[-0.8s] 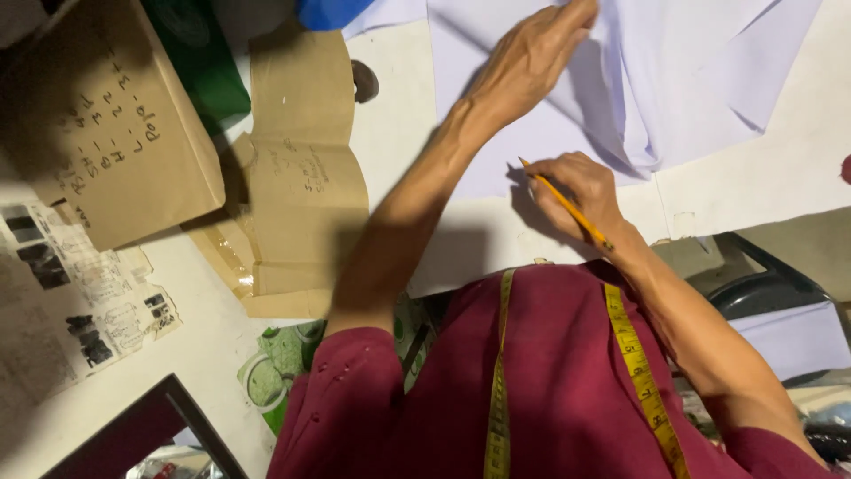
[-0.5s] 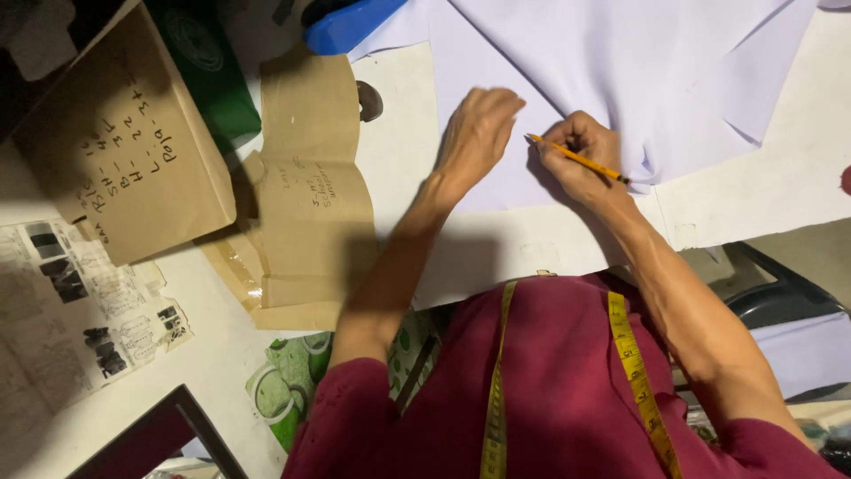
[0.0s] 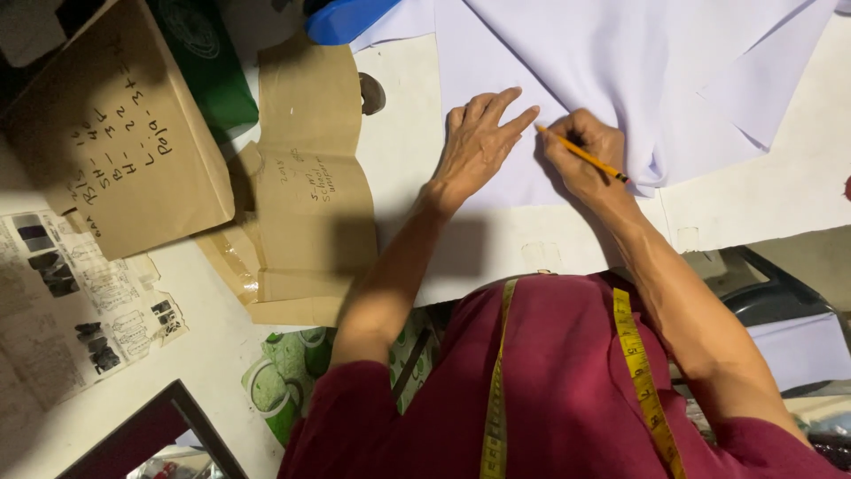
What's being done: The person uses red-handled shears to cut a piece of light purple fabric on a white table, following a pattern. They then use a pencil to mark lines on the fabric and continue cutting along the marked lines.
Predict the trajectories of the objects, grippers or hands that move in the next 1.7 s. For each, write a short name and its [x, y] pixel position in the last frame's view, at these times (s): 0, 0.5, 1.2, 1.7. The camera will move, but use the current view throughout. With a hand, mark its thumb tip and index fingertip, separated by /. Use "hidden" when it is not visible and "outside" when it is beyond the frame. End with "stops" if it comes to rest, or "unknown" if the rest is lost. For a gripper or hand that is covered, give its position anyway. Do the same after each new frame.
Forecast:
yellow pencil: [581, 153] [586, 169] [562, 215] [519, 206]
light purple fabric: [614, 80] [614, 80] [596, 100] [591, 96]
left hand: [515, 131]/[535, 110] [515, 133]/[535, 111] [453, 203]/[458, 201] [462, 194]/[463, 189]
right hand: [542, 136]/[551, 146] [554, 149]/[562, 156] [529, 194]/[531, 194] [487, 193]/[489, 187]

